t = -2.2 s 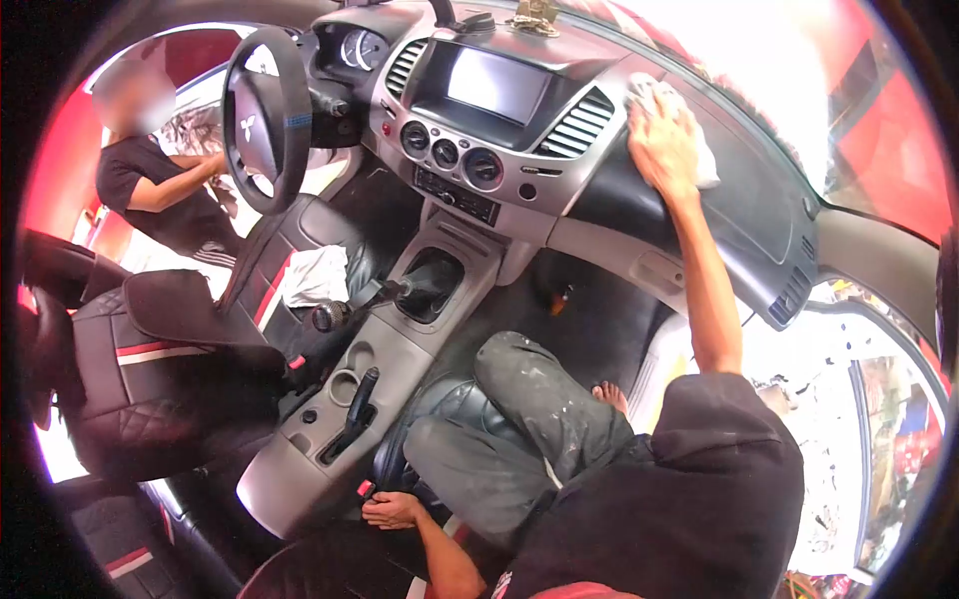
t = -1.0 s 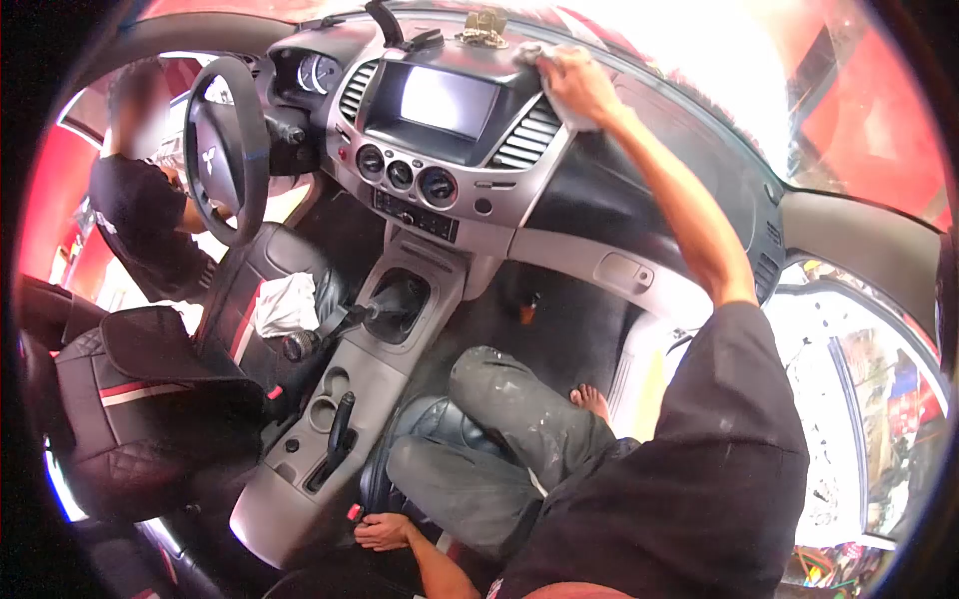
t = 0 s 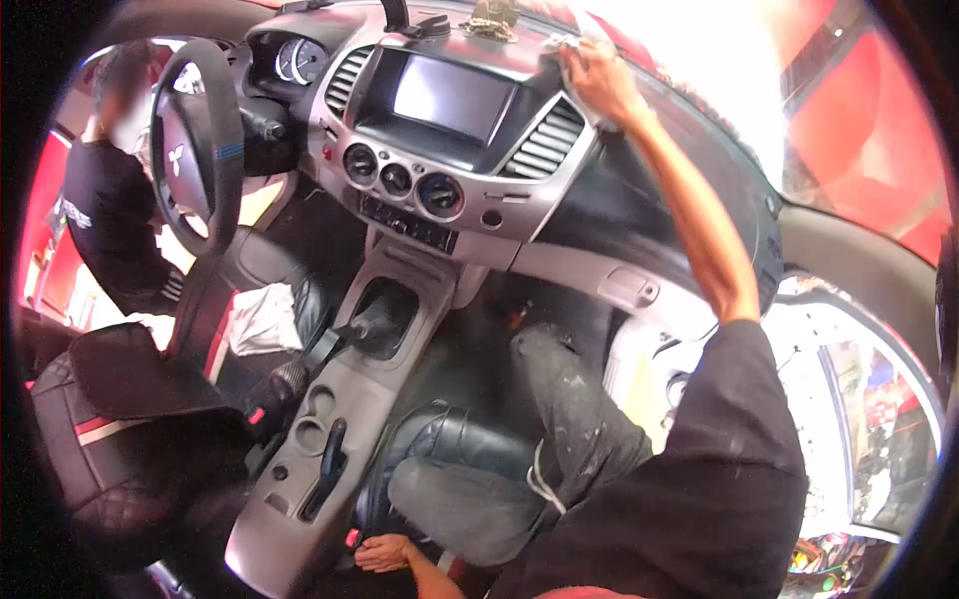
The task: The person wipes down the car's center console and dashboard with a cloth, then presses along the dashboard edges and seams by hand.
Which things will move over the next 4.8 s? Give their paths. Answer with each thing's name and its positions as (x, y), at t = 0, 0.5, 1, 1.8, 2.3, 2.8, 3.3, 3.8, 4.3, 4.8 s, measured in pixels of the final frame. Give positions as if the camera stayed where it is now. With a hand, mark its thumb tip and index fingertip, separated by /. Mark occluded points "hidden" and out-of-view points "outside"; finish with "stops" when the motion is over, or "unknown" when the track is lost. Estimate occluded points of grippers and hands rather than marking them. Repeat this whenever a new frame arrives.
light grey wiping cloth: (578, 81) (571, 90) (562, 91) (591, 76) (568, 78) (571, 79) (623, 95) (656, 109) (656, 117) (653, 118)
left hand: (363, 536)/(362, 545) (366, 529)/(362, 538) (370, 505)/(360, 511) (362, 519)/(355, 527) (359, 532)/(354, 542) (356, 541)/(353, 550) (477, 270)/(473, 267) (521, 74)/(520, 70) (511, 71)/(511, 66) (511, 70)/(509, 66)
right hand: (559, 52)/(562, 53) (551, 54)/(556, 50) (560, 54)/(562, 55) (558, 59)/(560, 59) (565, 59)/(555, 50) (560, 63)/(557, 54) (617, 82)/(618, 69) (661, 87)/(653, 81) stops

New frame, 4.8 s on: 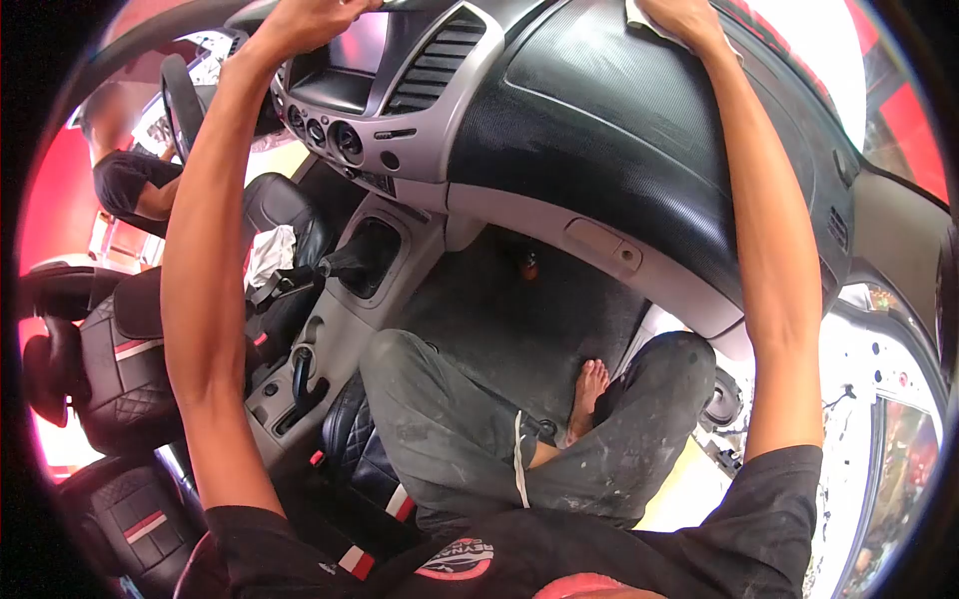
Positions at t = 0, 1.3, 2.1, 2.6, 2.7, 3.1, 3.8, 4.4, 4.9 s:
light grey wiping cloth: (641, 18) (643, 18) (643, 15) (643, 17) (642, 15) (642, 15) (623, 6) (628, 14) (642, 17)
left hand: (368, 2)/outside (368, 6)/(364, 7) (370, 6)/(365, 6) outside outside outside/(370, 1) (345, 1)/outside (348, 1)/outside outside

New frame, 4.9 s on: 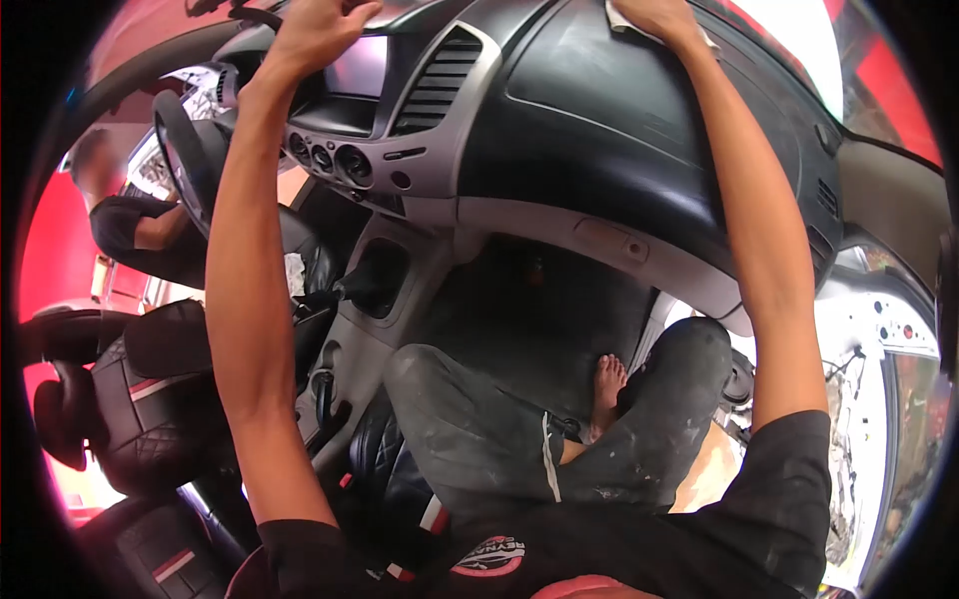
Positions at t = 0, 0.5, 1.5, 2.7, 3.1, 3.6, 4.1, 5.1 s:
left hand: (374, 10)/(372, 11) (369, 23)/(364, 21) (377, 18)/(374, 15) (379, 17)/(374, 20) (377, 23)/(371, 26) (344, 18)/(337, 14) (373, 25)/(369, 21) (369, 19)/(374, 18)

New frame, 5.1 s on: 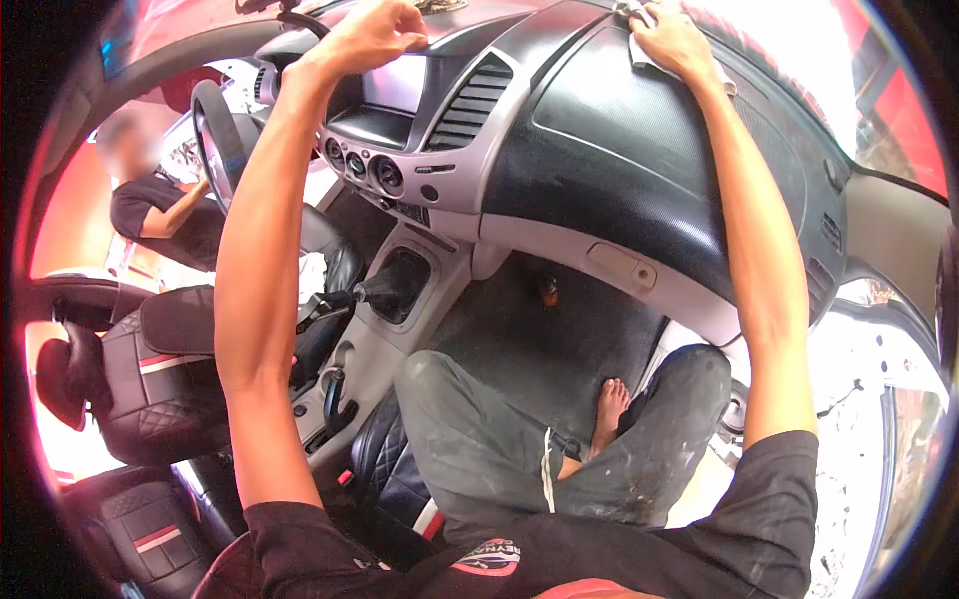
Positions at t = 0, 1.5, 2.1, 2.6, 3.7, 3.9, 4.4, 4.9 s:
left hand: (411, 38)/(415, 38) (409, 38)/(412, 37) (419, 37)/(421, 38) (429, 34)/(427, 35) (444, 25)/(440, 26) (442, 23)/(440, 24) (437, 29)/(448, 26) (434, 30)/(444, 27)

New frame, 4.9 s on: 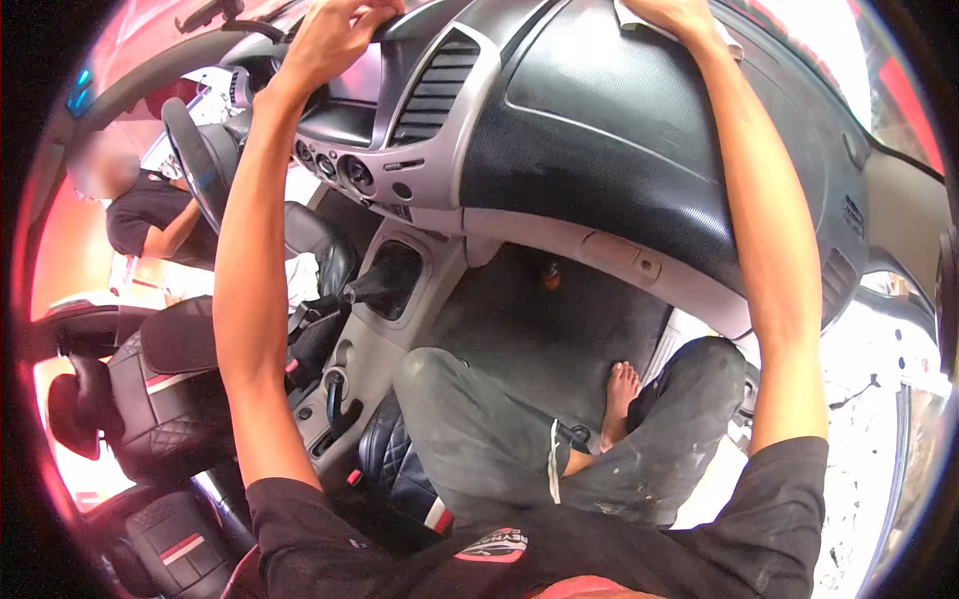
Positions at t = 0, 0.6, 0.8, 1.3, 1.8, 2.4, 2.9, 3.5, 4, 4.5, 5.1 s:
light grey wiping cloth: (632, 19) (633, 22) (631, 16) (633, 10) outside outside outside (466, 18) (452, 32) outside (607, 0)
left hand: (385, 12)/(396, 7) (377, 12)/(391, 8) (366, 15)/(374, 14) (432, 21)/(407, 2) (432, 23)/(415, 20) (484, 4)/(450, 13) (361, 403)/(364, 423) (383, 452)/(380, 456) stops
right hand: outside outside outside outside outside outside outside outside (424, 2)/outside outside outside

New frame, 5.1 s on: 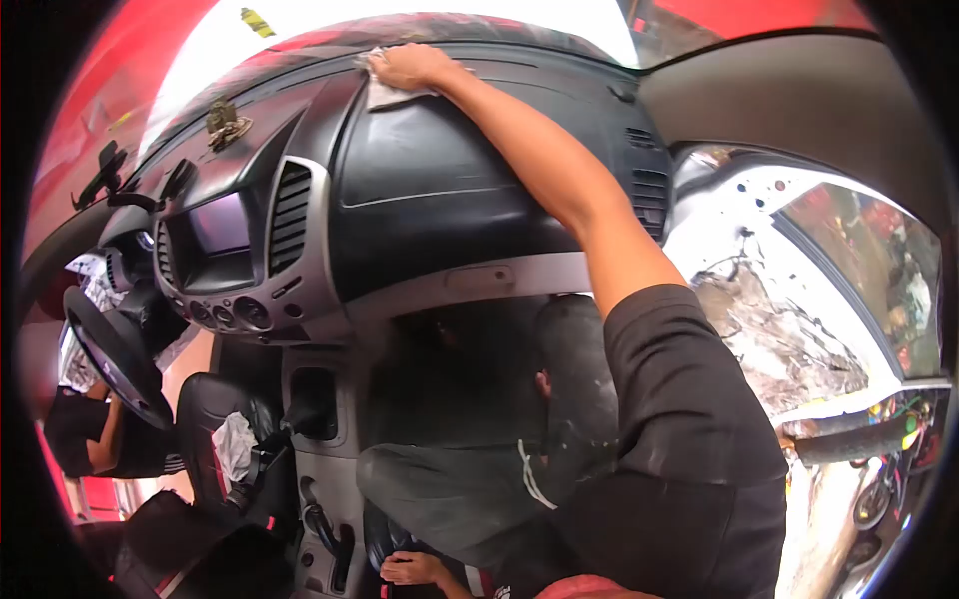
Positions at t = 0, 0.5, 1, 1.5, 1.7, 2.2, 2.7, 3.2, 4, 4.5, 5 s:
light grey wiping cloth: (390, 87) (588, 152) (597, 185) (481, 353) (495, 349) (491, 360) (486, 370) (482, 378) (479, 382) (479, 377) (466, 396)
left hand: (391, 554)/(394, 560) (391, 553)/(391, 558) (366, 556)/(379, 560) outside outside/(693, 574) outside/(637, 524) (391, 539)/(404, 518) unknown
right hand: (370, 65)/(387, 65) (572, 128)/(604, 102) (593, 167)/(608, 153) (469, 347)/(489, 340) (485, 341)/(500, 336) (479, 348)/(486, 343) (470, 356)/(466, 344) (469, 368)/(472, 359) (468, 376)/(471, 371) (468, 370)/(467, 366) (475, 341)/(441, 373)

